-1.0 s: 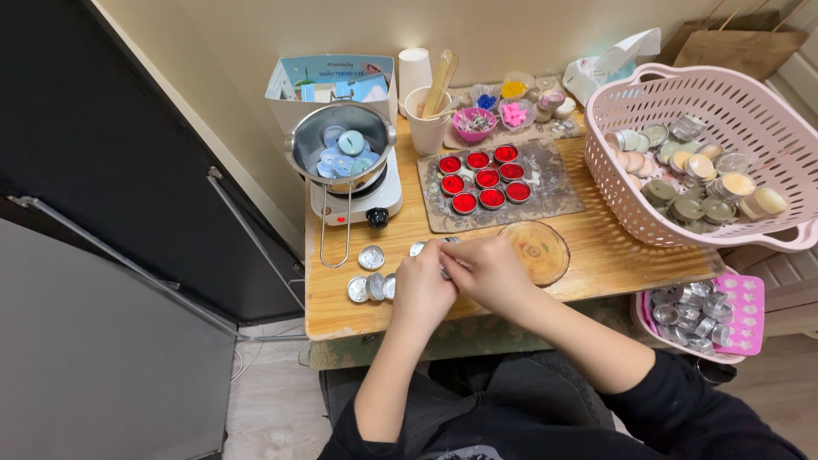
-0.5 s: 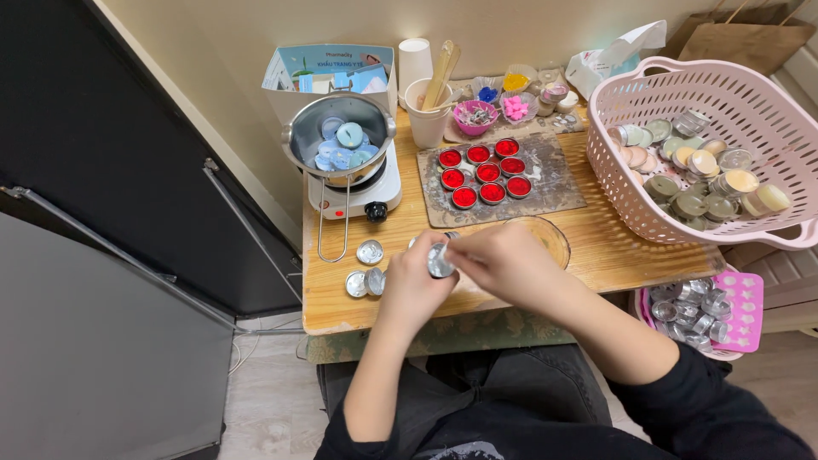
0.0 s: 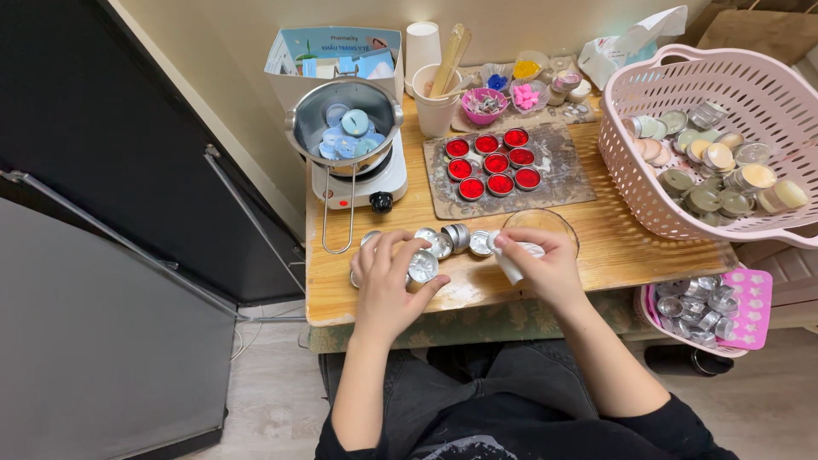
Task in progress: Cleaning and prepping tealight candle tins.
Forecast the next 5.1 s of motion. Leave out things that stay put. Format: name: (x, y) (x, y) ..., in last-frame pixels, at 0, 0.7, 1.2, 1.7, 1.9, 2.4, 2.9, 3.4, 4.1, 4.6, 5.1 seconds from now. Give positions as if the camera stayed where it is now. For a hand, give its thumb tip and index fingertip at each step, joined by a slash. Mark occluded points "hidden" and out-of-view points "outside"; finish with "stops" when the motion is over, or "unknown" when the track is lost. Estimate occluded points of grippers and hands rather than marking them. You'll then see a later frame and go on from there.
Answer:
white tissue: (510, 259) (518, 254) (519, 255) (518, 256) (519, 254) (496, 261) (491, 261) (480, 264) (465, 257) stops
empty aluminum tealight tin: (440, 245) (440, 245) (440, 245) (445, 244) (440, 239) (473, 249) (466, 261) (462, 260) (456, 260) (456, 257) (461, 255)
left hand: (447, 281)/(425, 248) (439, 293)/(410, 246) (440, 269)/(409, 235) (450, 261)/(434, 234) (444, 255)/(427, 228) (478, 273)/(474, 231) (483, 269)/(478, 241) (468, 259)/(468, 246) (471, 264)/(465, 246) (474, 263)/(466, 244) (476, 261)/(467, 240)
right hand: (500, 244)/(495, 241) (515, 239)/(509, 235) (515, 240)/(510, 238) (514, 240)/(509, 236) (514, 240)/(509, 236) (487, 250)/(475, 246) (470, 262)/(471, 255) (458, 261)/(458, 254) (460, 263)/(463, 260) stops

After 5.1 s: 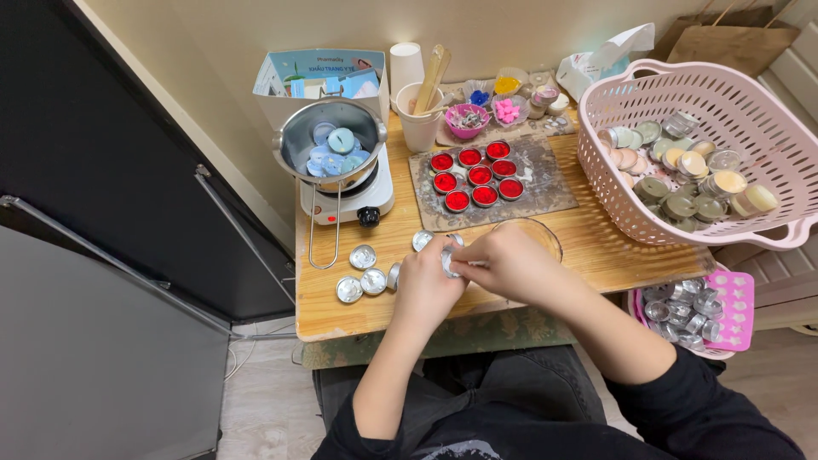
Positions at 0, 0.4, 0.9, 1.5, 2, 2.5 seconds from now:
white tissue: (456, 262) (466, 259) (459, 254) (454, 258) (461, 256) (512, 254)
empty aluminum tealight tin: (450, 261) (448, 263) (447, 258) (444, 258) (439, 261) (410, 256)
left hand: (465, 266)/(456, 246) (460, 258)/(456, 244) (465, 259)/(452, 245) (459, 261)/(449, 243) (453, 256)/(445, 237) (433, 268)/(415, 240)
right hand: (454, 269)/(454, 262) (448, 258)/(443, 246) (449, 256)/(447, 249) (456, 270)/(457, 265) (440, 254)/(436, 242) (501, 240)/(495, 237)

